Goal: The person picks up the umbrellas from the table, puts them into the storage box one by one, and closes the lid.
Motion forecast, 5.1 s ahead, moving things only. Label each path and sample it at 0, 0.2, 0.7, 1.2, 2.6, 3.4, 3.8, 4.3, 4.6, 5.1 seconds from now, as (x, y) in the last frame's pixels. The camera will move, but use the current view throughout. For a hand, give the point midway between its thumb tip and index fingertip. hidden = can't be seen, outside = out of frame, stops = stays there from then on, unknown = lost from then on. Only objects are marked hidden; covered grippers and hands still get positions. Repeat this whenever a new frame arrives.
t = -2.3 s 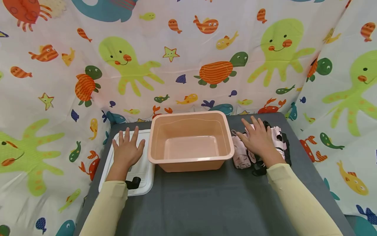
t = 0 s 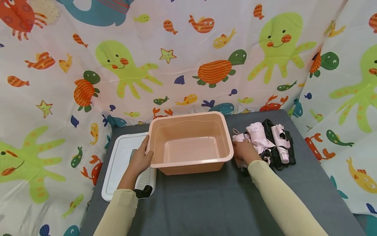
pale pink folded umbrella with loop strap: (240, 148) (240, 148) (240, 148) (240, 146) (244, 123) (221, 124) (207, 130) (199, 134) (194, 136) (188, 140)
peach plastic storage box: (190, 143) (191, 143) (190, 143) (190, 143) (197, 141) stops
left hand: (152, 141) (152, 141) (152, 141) (152, 141) (158, 139) stops
right hand: (231, 145) (231, 147) (232, 145) (233, 142) (238, 121) (217, 123) (203, 130) (194, 134) (190, 137) (183, 140)

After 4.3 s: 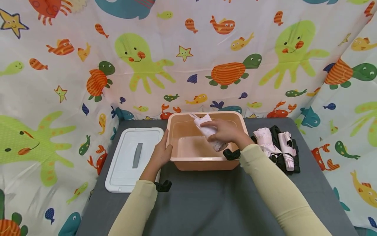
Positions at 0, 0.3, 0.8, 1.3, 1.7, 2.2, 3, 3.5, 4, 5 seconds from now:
pale pink folded umbrella with loop strap: (211, 132) (205, 134) (199, 138) (194, 141) (188, 145) (184, 145) stops
right hand: (206, 132) (200, 134) (193, 137) (188, 140) (185, 141) (180, 142) (188, 139) (195, 135) (206, 130) (223, 130)

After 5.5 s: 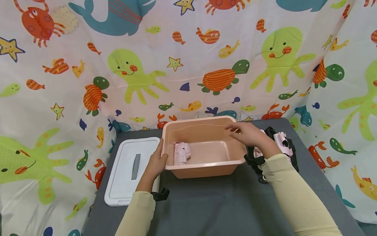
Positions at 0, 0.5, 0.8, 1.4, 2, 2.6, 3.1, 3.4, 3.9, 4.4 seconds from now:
crumpled pink folded umbrella: (260, 148) (260, 148) (260, 148) (259, 146) (260, 147) (260, 148) (261, 149) (262, 149) (261, 146) (259, 140)
right hand: (227, 131) (241, 130) (246, 134) (252, 141) (254, 146) (254, 147) (256, 147) (256, 146) (255, 142) (252, 136)

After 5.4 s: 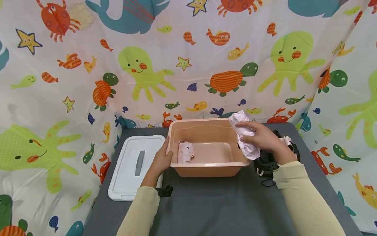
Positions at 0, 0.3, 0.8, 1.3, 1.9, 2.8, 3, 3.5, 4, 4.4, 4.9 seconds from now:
crumpled pink folded umbrella: (245, 135) (237, 135) (226, 136) (217, 137) (210, 139) (206, 144) (204, 145) (201, 147) (198, 149) stops
right hand: (238, 132) (231, 132) (221, 134) (212, 135) (207, 138) (203, 144) (201, 144) (198, 145) stops

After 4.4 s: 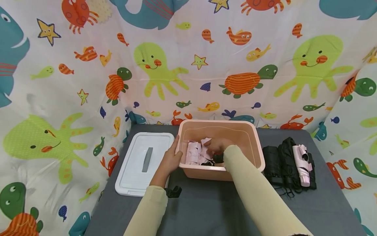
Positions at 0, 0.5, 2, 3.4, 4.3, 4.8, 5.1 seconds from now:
right hand: (206, 149) (207, 149) (217, 142) (242, 143) (262, 144) (270, 148) (275, 149)

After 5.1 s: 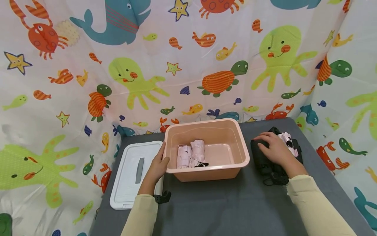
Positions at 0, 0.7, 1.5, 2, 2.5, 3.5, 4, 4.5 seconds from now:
pink rolled umbrella with black patches: (289, 146) (289, 146) (287, 149) (288, 150) (288, 150) (292, 154) (290, 149) (284, 142)
right hand: (257, 142) (268, 145) (278, 148) (280, 150) (280, 149) (286, 150) (284, 145) (280, 138)

